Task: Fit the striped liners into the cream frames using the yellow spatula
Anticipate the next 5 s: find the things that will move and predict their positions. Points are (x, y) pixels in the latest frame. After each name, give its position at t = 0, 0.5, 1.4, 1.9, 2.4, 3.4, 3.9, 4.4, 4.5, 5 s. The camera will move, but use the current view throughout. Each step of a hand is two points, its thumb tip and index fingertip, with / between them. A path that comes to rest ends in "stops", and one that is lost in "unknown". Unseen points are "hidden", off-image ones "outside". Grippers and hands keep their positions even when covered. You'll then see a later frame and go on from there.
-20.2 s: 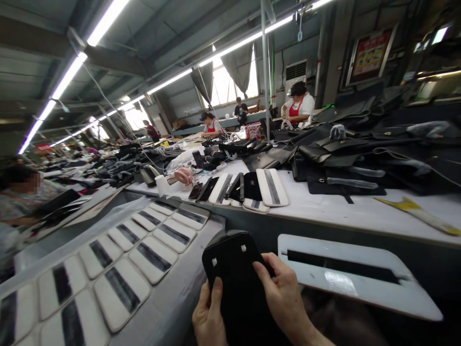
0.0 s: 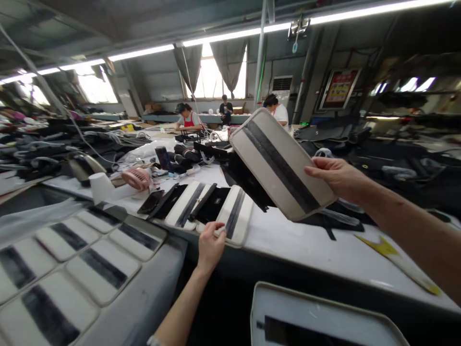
cream frame with dark center slot: (324, 327) (324, 327) outside outside outside outside outside outside outside outside
cream liner with dark stripe: (287, 217) (374, 257) (358, 337) (344, 309) (336, 342) outside outside outside outside outside
left hand: (224, 232)/(226, 227) (252, 292)/(250, 286) (248, 312)/(254, 309) stops

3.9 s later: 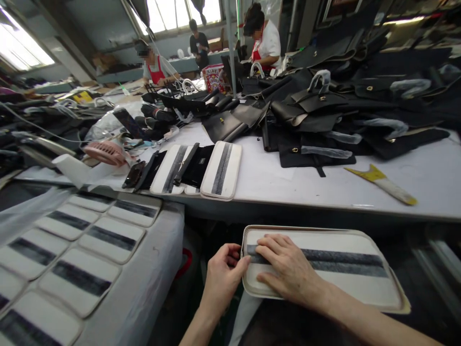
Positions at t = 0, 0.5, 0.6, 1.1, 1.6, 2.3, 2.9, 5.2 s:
cream frame with dark center slot: (321, 269) (325, 267) (326, 267) (329, 266) (331, 266) (331, 266) (332, 266) hidden
cream liner with dark stripe: (317, 263) (322, 260) (323, 260) (326, 259) (329, 259) (330, 258) (329, 259) (306, 254)
left hand: (248, 257)/(242, 252) (247, 258)/(245, 258) (246, 255)/(244, 258) (250, 257)/(248, 258) (250, 260)/(250, 262) (256, 261)/(256, 268) (255, 251)/(244, 258) (384, 292)/(398, 280)

